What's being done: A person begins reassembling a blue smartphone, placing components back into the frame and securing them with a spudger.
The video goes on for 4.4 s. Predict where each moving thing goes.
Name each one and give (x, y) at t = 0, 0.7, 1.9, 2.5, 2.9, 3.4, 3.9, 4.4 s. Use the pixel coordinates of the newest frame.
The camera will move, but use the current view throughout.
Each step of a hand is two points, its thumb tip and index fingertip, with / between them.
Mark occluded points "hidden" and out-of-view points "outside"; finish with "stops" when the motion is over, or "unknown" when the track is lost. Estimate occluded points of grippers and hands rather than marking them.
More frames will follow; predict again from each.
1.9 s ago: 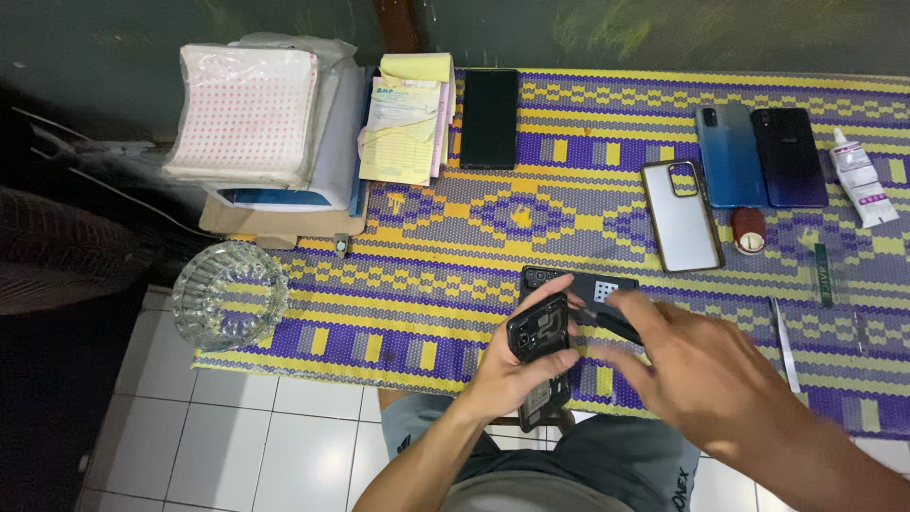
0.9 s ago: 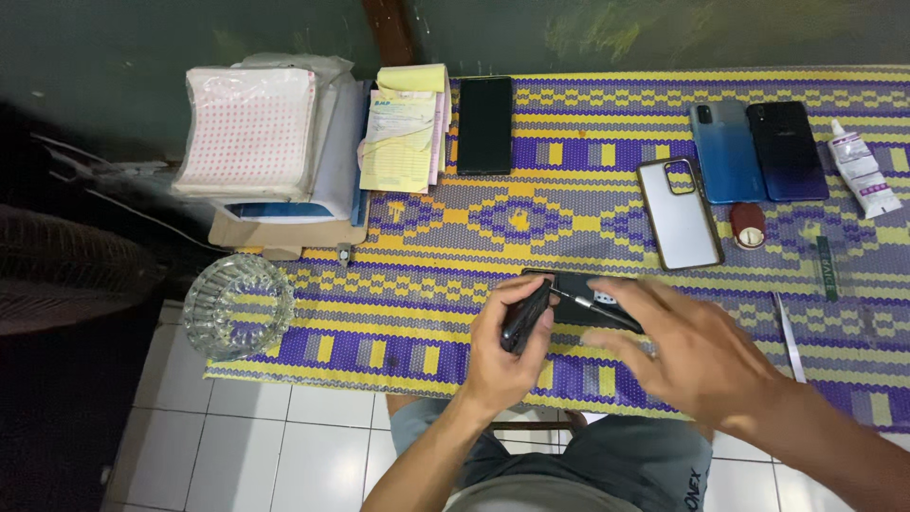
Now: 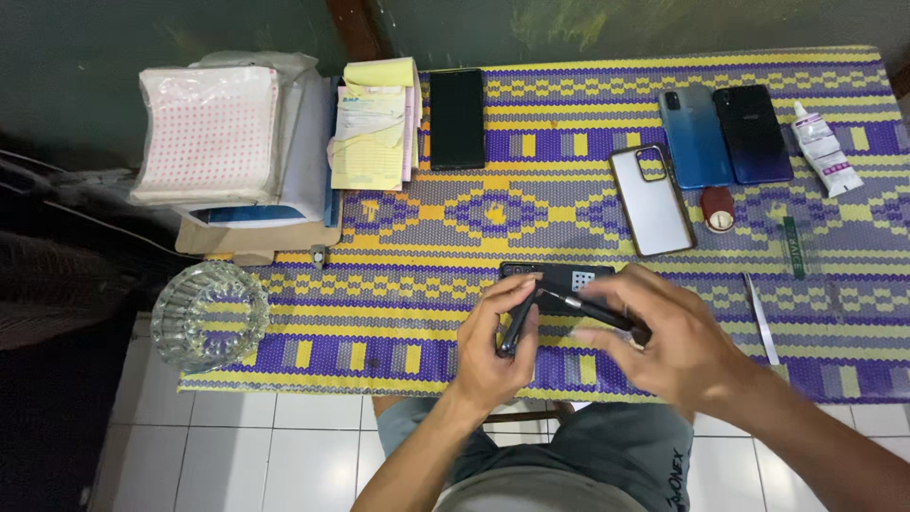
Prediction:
black smartphone under repair: (518, 323) (519, 319) (514, 308) (498, 357) (509, 359) (522, 359) (519, 355) (518, 347)
black precision screwdriver: (594, 311) (594, 314) (600, 306) (622, 311) (622, 315) (587, 336) (582, 332) (597, 342)
left hand: (533, 313)/(532, 289) (538, 313)/(537, 287) (534, 310)/(524, 269) (493, 317)/(498, 275) (519, 335)/(512, 280) (541, 321)/(536, 285) (537, 313)/(533, 282) (539, 314)/(536, 283)
right hand: (582, 336)/(583, 297) (586, 331)/(580, 301) (603, 320)/(583, 298) (608, 313)/(609, 301) (621, 319)/(621, 308) (588, 334)/(580, 321) (579, 331)/(573, 322) (583, 337)/(583, 321)

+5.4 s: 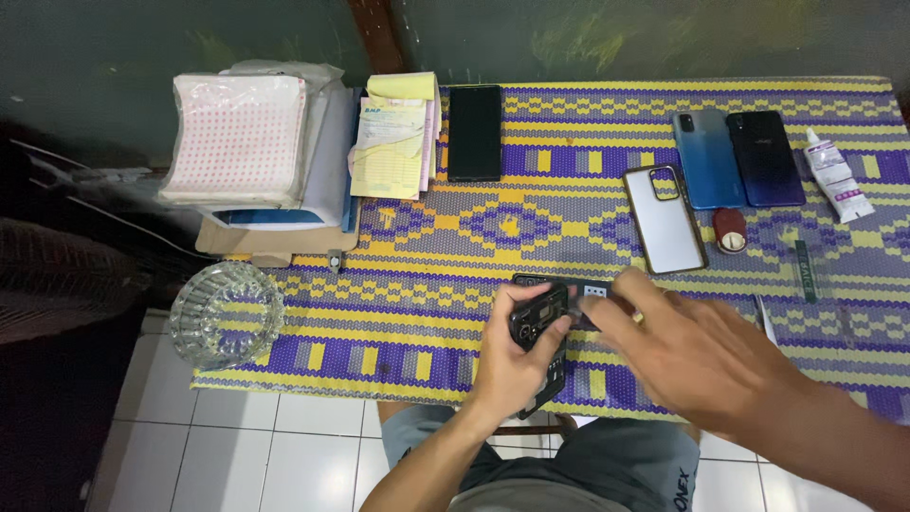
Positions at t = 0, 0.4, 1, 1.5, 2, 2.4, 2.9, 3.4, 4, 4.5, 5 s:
black smartphone under repair: (542, 346) (528, 310) (525, 307) (529, 306) (509, 336) (499, 348) (508, 354) (526, 359) (524, 357) (523, 354) (523, 348)
black precision screwdriver: (594, 321) (580, 308) (579, 309) (578, 311) (625, 303) (619, 326) (620, 322) (597, 359) (594, 353) stops
left hand: (564, 321)/(550, 294) (551, 309)/(538, 284) (545, 308)/(536, 286) (542, 306)/(536, 287) (509, 309)/(507, 281) (492, 321)/(480, 273) (519, 335)/(501, 282) (548, 343)/(543, 290) (543, 332)/(542, 292) (543, 328)/(540, 288) (542, 325)/(541, 283)
right hand: (643, 337)/(593, 306) (595, 331)/(601, 307) (598, 332)/(586, 303) (580, 333)/(586, 304) (617, 318)/(619, 294) (609, 328)/(612, 316) (604, 321)/(610, 312) (579, 361)/(587, 351) (573, 357)/(578, 341) stops

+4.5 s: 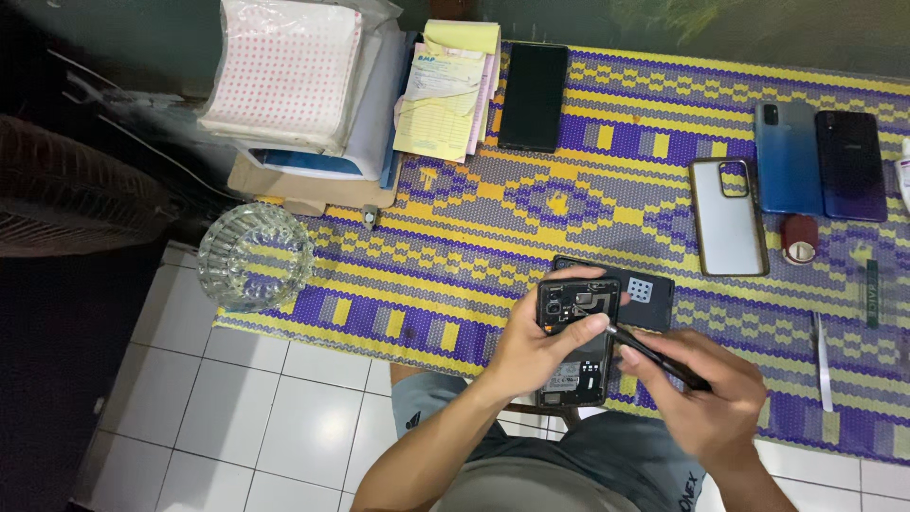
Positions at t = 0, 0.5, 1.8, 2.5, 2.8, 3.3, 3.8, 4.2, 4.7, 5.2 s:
black smartphone under repair: (574, 344) (577, 338) (579, 345) (584, 347) (581, 343) (574, 336) (552, 321) (553, 323) (553, 331) (591, 363)
black precision screwdriver: (648, 351) (648, 352) (632, 315) (640, 313) (630, 305) (628, 301) (694, 302) (663, 326) (674, 323) (648, 347)
left hand: (603, 321)/(602, 277) (604, 318)/(605, 272) (601, 308)/(602, 265) (603, 305)/(605, 265) (602, 305)/(602, 263) (592, 295)/(590, 255) (559, 280)/(559, 243) (562, 282)/(559, 248) (578, 305)/(564, 254) (612, 331)/(621, 294)
right hand: (627, 352)/(634, 337) (630, 353)/(637, 336) (626, 350)/(618, 283) (633, 342)/(606, 301) (630, 327)/(629, 319) (621, 311)/(624, 304) (672, 305)/(676, 288) (648, 325)/(655, 313) (658, 324)/(668, 313) (631, 349)/(642, 331)

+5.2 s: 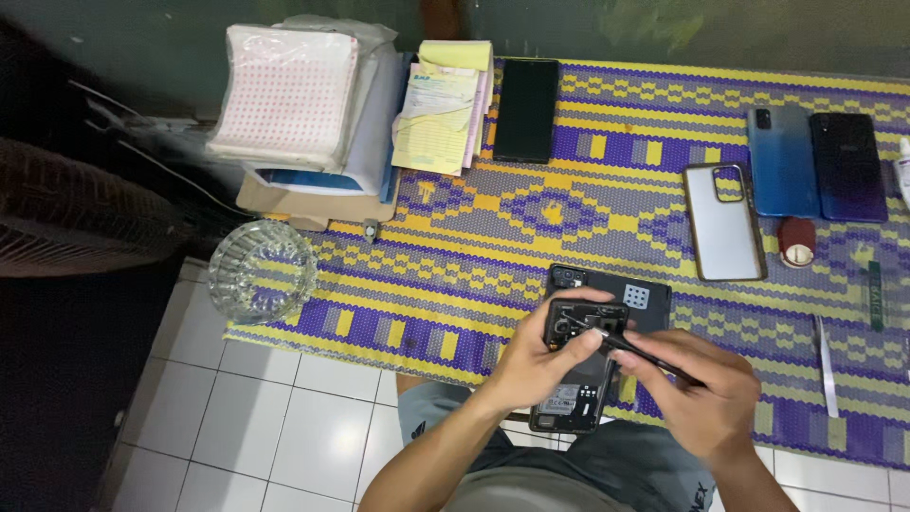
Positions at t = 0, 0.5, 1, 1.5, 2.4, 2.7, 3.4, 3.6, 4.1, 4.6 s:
black smartphone under repair: (579, 367) (577, 368) (578, 367) (575, 367) (567, 343) (571, 334) (565, 322) stops
black precision screwdriver: (637, 351) (635, 348) (633, 348) (629, 346) (636, 336) (633, 338) (614, 324) (614, 324) (615, 324) (615, 334)
left hand: (597, 335)/(607, 300) (592, 332)/(607, 303) (597, 328)/(609, 302) (599, 328)/(609, 296) (599, 339)/(606, 294) (598, 337)/(609, 296) (585, 322)/(602, 290) stops
right hand: (621, 353)/(631, 336) (619, 351)/(626, 332) (618, 351)/(626, 336) (625, 355)/(629, 340) (629, 370)/(631, 317) (626, 367)/(623, 322) (642, 348)/(623, 320) (637, 346)/(632, 316) (631, 344)/(630, 324) (608, 372)/(613, 313)

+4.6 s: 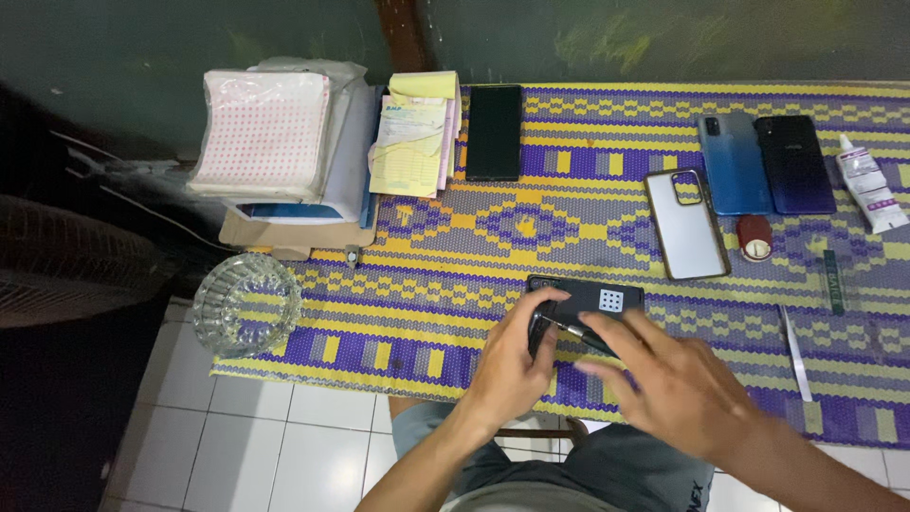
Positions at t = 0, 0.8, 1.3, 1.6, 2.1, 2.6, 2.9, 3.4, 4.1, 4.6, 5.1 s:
black smartphone under repair: (540, 330) (548, 333) (558, 337) (509, 347) (495, 344) (493, 350) (529, 378) (527, 372) (533, 355) (533, 339) (549, 326)
black precision screwdriver: (586, 337) (593, 334) (617, 354) (754, 287) (733, 335) stops
black phone back cover: (586, 304) (586, 304) (586, 304) (586, 304) (577, 302) (592, 271) (591, 309) (585, 304) (619, 303) (626, 305) (552, 325)
left hand: (552, 329)/(564, 296) (560, 333)/(569, 297) (577, 339)/(585, 305) (525, 323)/(509, 281) (506, 318)/(477, 270) (509, 321)/(504, 287) (542, 370)/(558, 295) (541, 363)/(558, 288) (561, 345)/(575, 299) (524, 290)/(547, 255) (492, 273)/(549, 240)
right hand: (583, 374)/(583, 318) (600, 360)/(592, 326) (607, 351)/(585, 362) (747, 295)/(750, 271) (583, 328)/(590, 267) (616, 287)/(597, 272) (618, 304)/(609, 288) (588, 327)/(610, 248) (672, 290)/(605, 292) (636, 336)/(613, 273) (536, 375)/(538, 317)

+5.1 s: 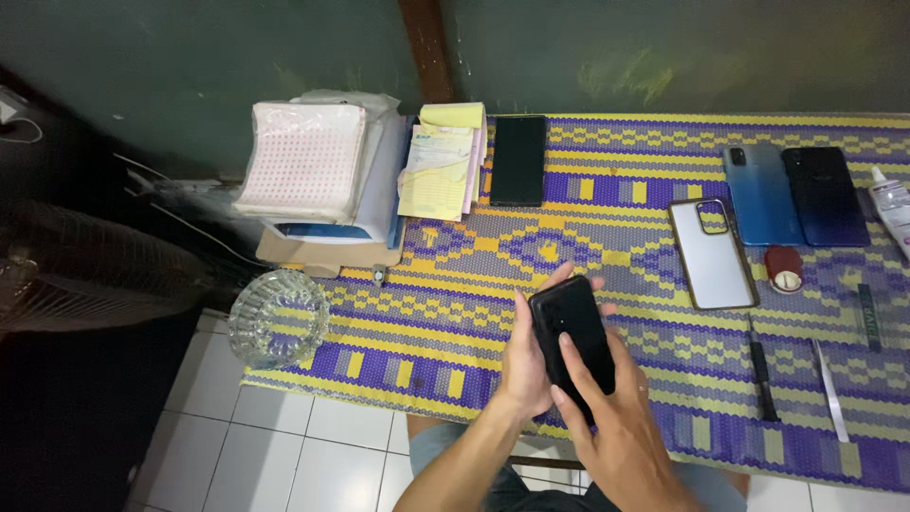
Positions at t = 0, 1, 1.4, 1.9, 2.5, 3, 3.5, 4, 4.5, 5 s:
black smartphone under repair: (572, 348) (569, 345) (564, 334) (566, 318) (712, 317) (729, 309) (615, 322) (591, 316) (596, 304) (590, 314)
black phone back cover: (574, 347) (577, 344) (588, 333) hidden hidden hidden hidden hidden hidden hidden
clear phone case with dark rim: (712, 255) (712, 255) (712, 255) (712, 255) (712, 255) (704, 241) (611, 318) (590, 313) (595, 301) (587, 313)
left hand: (517, 294)/(572, 264) (566, 287)/(560, 278) (526, 274)/(527, 259) (568, 298)/(562, 259) (685, 222)/(674, 195) (681, 211)/(681, 201) (612, 299)/(588, 273) (558, 283)/(536, 267) (561, 278)/(537, 263) (577, 294)/(624, 270)
right hand: (558, 397)/(561, 338) (609, 373)/(611, 354) (622, 378)/(610, 334) (599, 397)/(625, 344) (740, 375)/(753, 353) (761, 363)/(775, 346) (658, 360)/(666, 337) (659, 371)/(660, 326) (616, 357)/(616, 335) (630, 370)/(625, 334)

